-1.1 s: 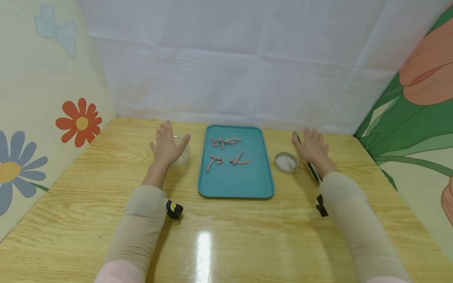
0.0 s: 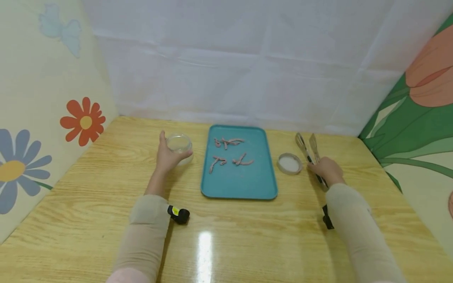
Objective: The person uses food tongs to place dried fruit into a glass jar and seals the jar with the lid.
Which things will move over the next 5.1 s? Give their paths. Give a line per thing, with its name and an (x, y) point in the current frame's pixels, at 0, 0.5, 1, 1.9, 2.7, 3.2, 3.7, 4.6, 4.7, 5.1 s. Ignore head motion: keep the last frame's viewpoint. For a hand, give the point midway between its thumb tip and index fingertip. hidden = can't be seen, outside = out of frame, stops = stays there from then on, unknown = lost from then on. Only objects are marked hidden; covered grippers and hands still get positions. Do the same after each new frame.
metal food tongs: (313, 159) (312, 158) (314, 156) (315, 149) (292, 144) (272, 150) (262, 164) (258, 166) (258, 165) (263, 159)
right hand: (306, 169) (308, 168) (314, 168) (314, 160) (295, 155) (281, 161) (269, 171) (266, 175) (267, 174) (271, 169)

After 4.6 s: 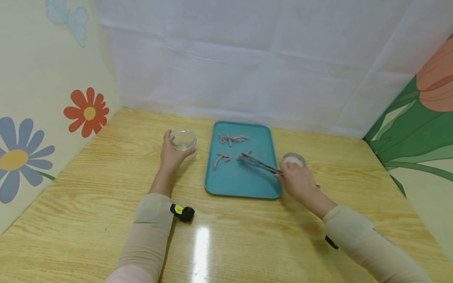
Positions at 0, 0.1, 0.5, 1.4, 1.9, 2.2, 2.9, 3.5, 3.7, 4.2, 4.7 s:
metal food tongs: (265, 166) (265, 164) (271, 158) (268, 144) (240, 134) (224, 134) (212, 143) (211, 141) (214, 141) (229, 142) (236, 150)
short pink dried fruit strip: (247, 155) (248, 153) (248, 152) (243, 128) (211, 117) (197, 119) (186, 133) hidden hidden hidden hidden
right hand: (271, 175) (272, 173) (276, 168) (272, 158) (244, 150) (230, 150) (217, 157) (216, 157) (220, 157) (235, 158) (242, 165)

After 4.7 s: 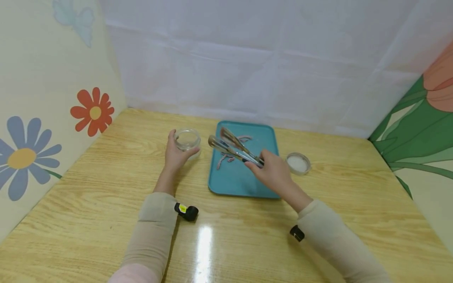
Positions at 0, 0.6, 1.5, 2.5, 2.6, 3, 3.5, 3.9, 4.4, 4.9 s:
metal food tongs: (239, 150) (241, 166) (241, 168) (246, 168) (246, 168) (249, 161) (241, 148) (225, 140) (214, 141) (210, 142)
pink dried fruit strip: (220, 161) (220, 161) hidden (222, 156) (222, 155) (223, 147) (215, 130) (199, 121) (188, 120) (184, 123)
right hand: (245, 165) (248, 177) (247, 180) (252, 180) (252, 179) (254, 173) (246, 162) (231, 155) (217, 153) (212, 154)

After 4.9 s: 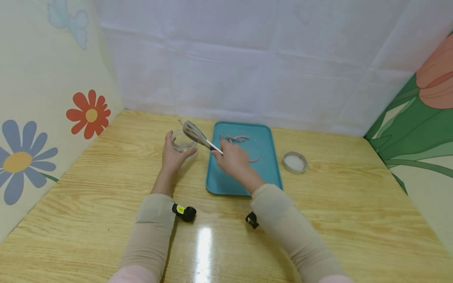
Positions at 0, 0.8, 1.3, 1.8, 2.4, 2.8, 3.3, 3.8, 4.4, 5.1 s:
metal food tongs: (207, 142) (208, 139) (219, 136) (235, 139) (246, 151) (246, 159) (245, 161) (246, 164) (249, 165) (247, 151)
hooked pink dried fruit strip: (226, 156) (226, 156) (226, 156) (226, 156) (226, 156) (225, 155) (224, 155) (223, 154) (223, 156) (221, 140)
right hand: (209, 154) (210, 148) (222, 148) (240, 152) (252, 161) (251, 168) (249, 171) (249, 173) (252, 175) (251, 164)

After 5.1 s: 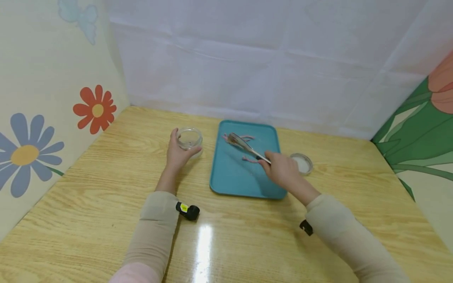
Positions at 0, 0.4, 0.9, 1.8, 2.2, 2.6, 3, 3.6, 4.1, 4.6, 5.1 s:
metal food tongs: (252, 151) (244, 142) (231, 136) (214, 140) (212, 142) (211, 139) (211, 138) (221, 136) (237, 136) (257, 143) (264, 157)
hooked pink dried fruit strip: (226, 139) (217, 130) (203, 123) (187, 124) (186, 127) hidden hidden hidden hidden hidden hidden
right hand: (256, 164) (248, 156) (231, 147) (216, 152) (214, 154) (214, 153) (214, 151) (224, 149) (242, 149) (262, 156) (270, 169)

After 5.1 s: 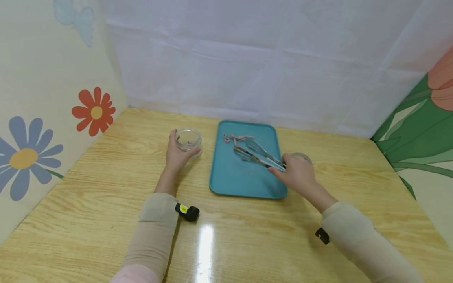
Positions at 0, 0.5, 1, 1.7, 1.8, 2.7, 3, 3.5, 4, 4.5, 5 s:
metal food tongs: (263, 157) (268, 164) (270, 165) (270, 167) (270, 167) (272, 160) (270, 155) (256, 146) (236, 139) (216, 136) (209, 138)
long curved pink dried fruit strip: (251, 160) (251, 160) (249, 160) (250, 157) (250, 157) (251, 149) (246, 140) (233, 133) (213, 125) (195, 121) (187, 122)
right hand: (269, 169) (273, 175) (275, 177) (274, 179) (274, 179) (275, 174) (272, 168) (258, 159) (238, 153) (218, 149) (209, 149)

